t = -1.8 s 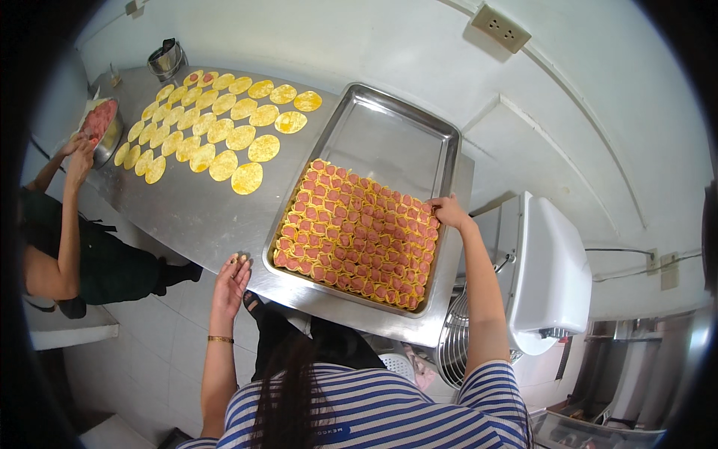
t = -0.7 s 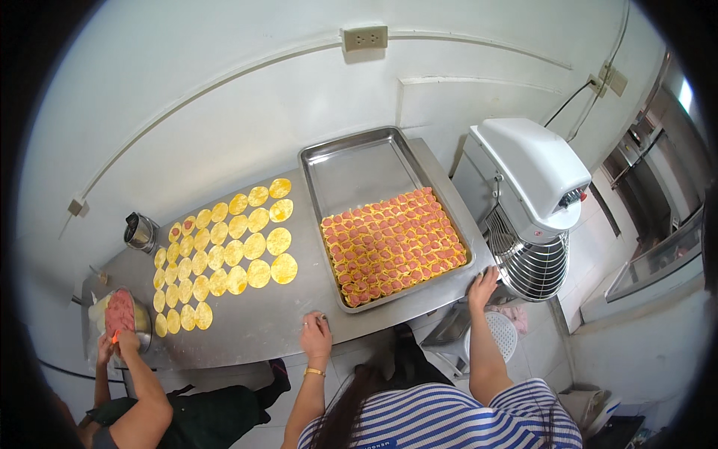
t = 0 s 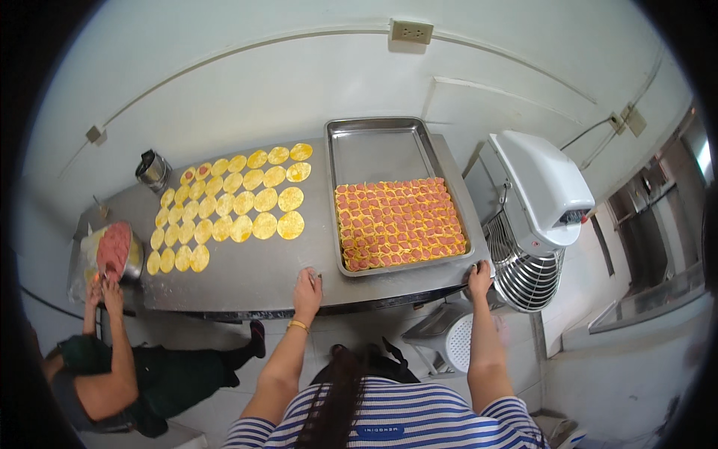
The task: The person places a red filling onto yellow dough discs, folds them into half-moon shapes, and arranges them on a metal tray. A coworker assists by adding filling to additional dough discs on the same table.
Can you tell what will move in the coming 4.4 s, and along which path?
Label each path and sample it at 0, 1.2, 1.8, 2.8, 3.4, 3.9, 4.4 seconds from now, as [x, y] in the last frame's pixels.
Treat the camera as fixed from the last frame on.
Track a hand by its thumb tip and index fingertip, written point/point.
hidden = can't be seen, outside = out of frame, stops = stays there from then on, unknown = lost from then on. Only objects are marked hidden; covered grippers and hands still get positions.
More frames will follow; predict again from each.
left hand: [318, 278]/[311, 272] [307, 281]/[300, 280] [307, 284]/[298, 286] [308, 284]/[302, 287] [305, 259]/[302, 255] [376, 196]/[377, 192] [381, 200]/[382, 198]
right hand: [473, 267]/[482, 261] [476, 258]/[487, 245] [473, 262]/[486, 248] [475, 261]/[486, 245] [483, 265]/[490, 249] [444, 205]/[441, 199] [404, 201]/[400, 197]

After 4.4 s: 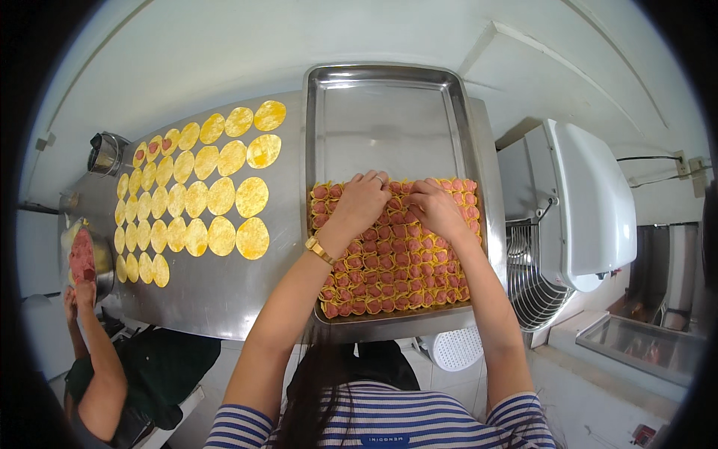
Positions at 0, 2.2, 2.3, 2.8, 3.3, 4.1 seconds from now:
left hand: [380, 202]/[382, 200] [254, 306]/[251, 306] [254, 306]/[251, 306] [253, 303]/[250, 302] [255, 302]/[253, 301] [268, 264]/[266, 255]
right hand: [413, 208]/[409, 202] [499, 202]/[504, 196] [500, 202]/[504, 197] [499, 197]/[500, 203] [500, 196]/[501, 199] [431, 207]/[430, 194]

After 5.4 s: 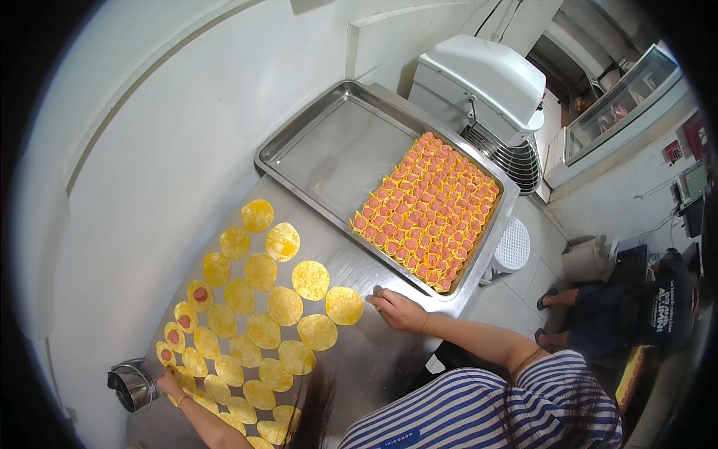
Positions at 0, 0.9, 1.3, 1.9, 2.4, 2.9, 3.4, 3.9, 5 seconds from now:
yellow dough disc with red filling: [166, 355] [325, 350] [404, 341] [406, 331] [409, 332] [409, 332] [408, 340] [416, 339] [423, 333]
left hand: [165, 365]/[167, 369] [300, 358]/[308, 347] [385, 348]/[383, 340] [401, 343]/[391, 340] [406, 343]/[399, 341] [404, 338]/[394, 333] [405, 345]/[399, 345] [414, 342]/[409, 342] [421, 331]/[410, 336]
right hand: [384, 312]/[369, 299] [371, 307]/[365, 311] [400, 323]/[398, 326] [399, 317]/[397, 312] [405, 315]/[402, 312] [412, 320]/[402, 319] [415, 327]/[405, 324] [419, 328]/[405, 326] [419, 318]/[409, 321]

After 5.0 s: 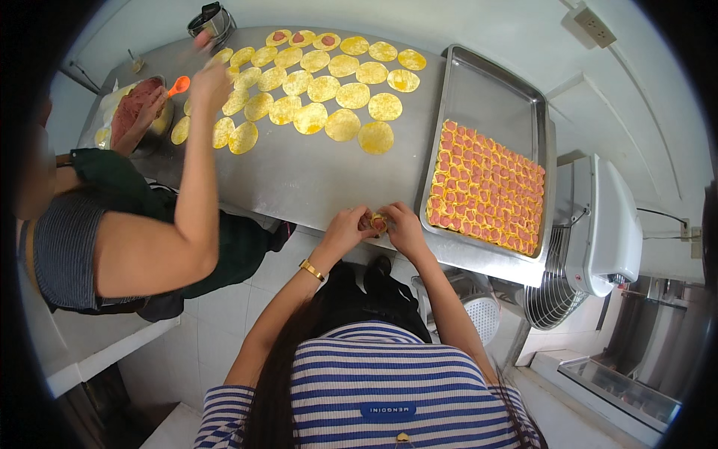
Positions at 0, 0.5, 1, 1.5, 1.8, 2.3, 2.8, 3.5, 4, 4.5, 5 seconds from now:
yellow dough disc with red filling: [378, 223] [379, 217] [381, 218] [375, 219] [375, 216] [377, 222] [380, 218] [430, 168] [456, 107] [459, 111] [457, 113]
left hand: [376, 228]/[367, 218] [375, 223]/[372, 212] [377, 226]/[374, 212] [379, 224]/[372, 212] [377, 226]/[371, 218] [374, 222]/[372, 213] [377, 227]/[375, 223] [343, 209]/[343, 205] [336, 210]/[333, 208] stops
right hand: [388, 222]/[382, 211] [388, 223]/[384, 204] [390, 226]/[387, 206] [389, 224]/[383, 208] [394, 226]/[396, 208] [392, 226]/[392, 209] [390, 231]/[386, 211] [427, 181]/[422, 168] [444, 117]/[442, 112] [447, 124]/[439, 117] [448, 124]/[437, 115]

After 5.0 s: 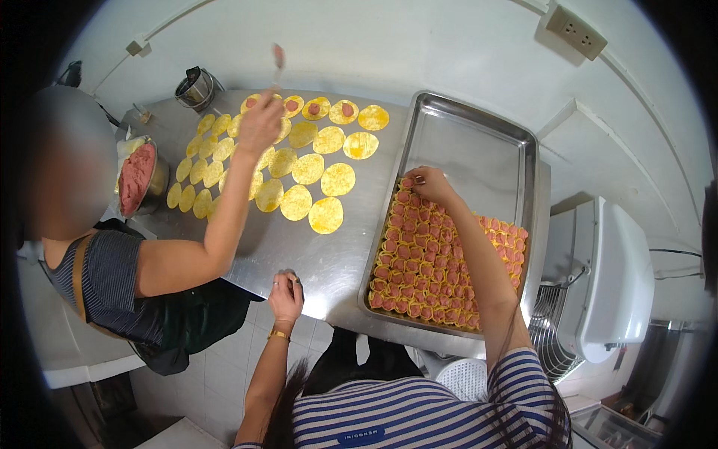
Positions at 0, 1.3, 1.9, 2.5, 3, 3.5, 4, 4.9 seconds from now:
yellow dough disc with red filling: [250, 103] [250, 103] [250, 103] [250, 103] [250, 103] [252, 103] [243, 123] [286, 311]
left hand: [295, 281]/[292, 279] [297, 282]/[294, 280] [297, 281]/[295, 279] [256, 181]/[257, 183] [242, 116]/[237, 117] [241, 106]/[241, 112] [226, 130]/[237, 123] [260, 292]/[276, 283]
right hand: [417, 187]/[405, 177] [421, 187]/[411, 176] [411, 180]/[412, 181] [433, 191]/[430, 185] [440, 292]/[443, 269] [379, 335]/[380, 307] [384, 315]/[382, 290] [398, 253]/[391, 237]

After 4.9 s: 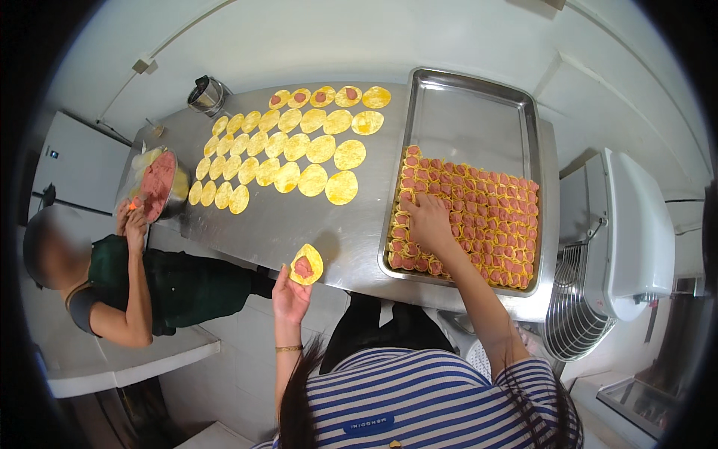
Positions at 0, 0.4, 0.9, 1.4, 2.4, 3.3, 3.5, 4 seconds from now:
yellow dough disc with red filling: [305, 266] [302, 273] [311, 276] [321, 273] [319, 260] [311, 252] [316, 253] [328, 262]
left hand: [282, 266]/[298, 257] [283, 272]/[299, 263] [296, 277]/[309, 270] [309, 269]/[324, 264] [316, 265]/[321, 253] [319, 259]/[318, 252] [323, 258]/[322, 249] [340, 267]/[334, 258]
right hand: [414, 217]/[405, 201] [420, 200]/[410, 185] [423, 175]/[411, 162] [411, 161]/[405, 151] [346, 260]/[347, 253] [343, 258]/[341, 249] [347, 257]/[344, 245] [354, 260]/[346, 248]

